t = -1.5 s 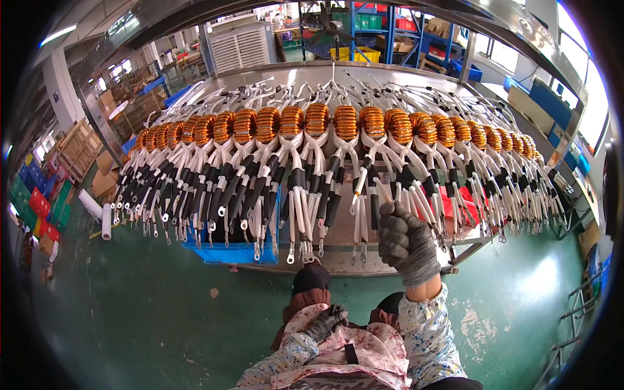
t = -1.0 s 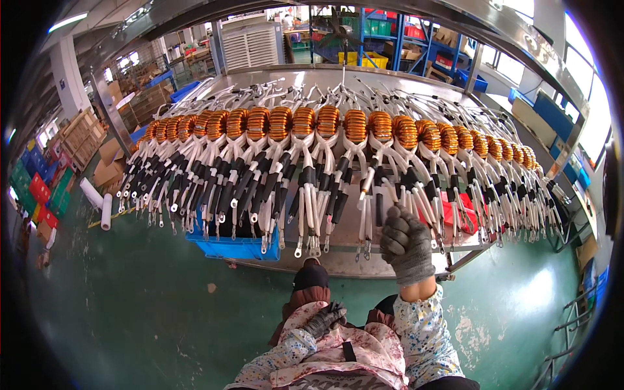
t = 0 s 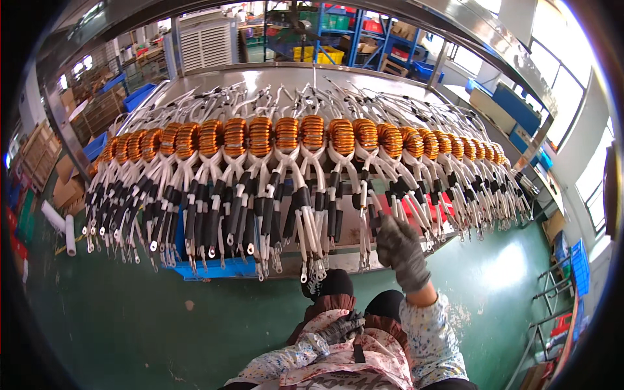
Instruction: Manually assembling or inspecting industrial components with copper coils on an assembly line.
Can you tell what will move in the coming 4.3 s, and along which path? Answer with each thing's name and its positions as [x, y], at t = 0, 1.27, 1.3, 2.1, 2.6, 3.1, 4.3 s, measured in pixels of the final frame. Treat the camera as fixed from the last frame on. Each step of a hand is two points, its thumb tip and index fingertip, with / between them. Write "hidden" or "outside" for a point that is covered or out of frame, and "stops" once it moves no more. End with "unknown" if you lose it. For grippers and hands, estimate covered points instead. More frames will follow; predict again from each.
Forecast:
bunch of black sleeves: [357, 324] [365, 311] [366, 311] hidden hidden hidden [362, 299]
left hand: [344, 315]/[361, 317] [363, 294]/[370, 310] [366, 295]/[371, 310] [383, 257]/[384, 241] [364, 260]/[358, 236] [375, 254]/[372, 234] [366, 292]/[374, 293]
right hand: [390, 216]/[379, 222] [382, 212]/[371, 217] [383, 216]/[372, 221] [411, 251]/[392, 252] [361, 236]/[352, 236] [380, 215]/[376, 214] [386, 205]/[375, 205]

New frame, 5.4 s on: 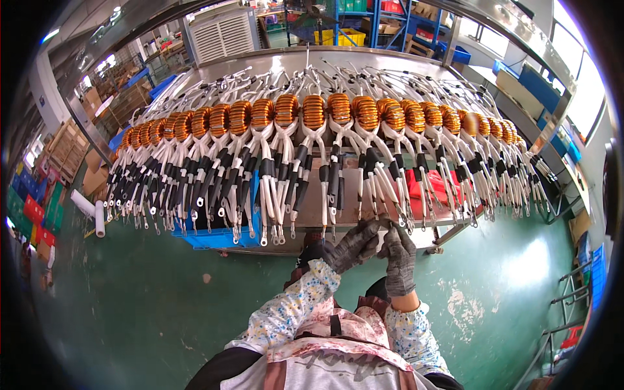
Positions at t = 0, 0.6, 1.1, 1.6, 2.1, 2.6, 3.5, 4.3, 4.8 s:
bunch of black sleeves: hidden hidden [337, 242] [338, 278] [343, 279] [334, 265] [338, 272] [334, 276] [345, 264]
black sleeve tube: hidden hidden hidden hidden hidden hidden hidden [350, 272] [365, 251]
left hand: [372, 226]/[383, 225] [318, 232]/[327, 241] [341, 240]/[344, 253] [336, 277]/[349, 277] [340, 278]/[351, 283] [327, 261]/[344, 268] [344, 264]/[348, 256] [338, 262]/[341, 261] [356, 263]/[358, 239]
right hand: [389, 231]/[381, 229] [377, 216]/[374, 207] [393, 204]/[381, 211] [388, 206]/[378, 207] [389, 194]/[379, 199] [389, 191]/[377, 192] [341, 278]/[347, 272] [363, 262]/[367, 256] [377, 229]/[368, 224]

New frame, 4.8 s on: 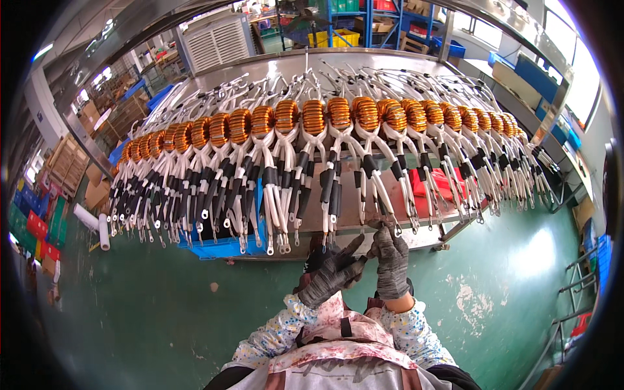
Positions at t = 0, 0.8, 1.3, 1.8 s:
bunch of black sleeves: [353, 267] [350, 255] [335, 277] [339, 288]
black sleeve tube: [372, 253] [368, 212] [366, 211] [363, 209]
left hand: [364, 266]/[365, 241] [355, 265]/[366, 243] [335, 286]/[343, 274] [340, 292]/[348, 287]
right hand: [384, 230]/[374, 225] [367, 212]/[362, 202] [371, 209]/[364, 214] [379, 201]/[364, 203]

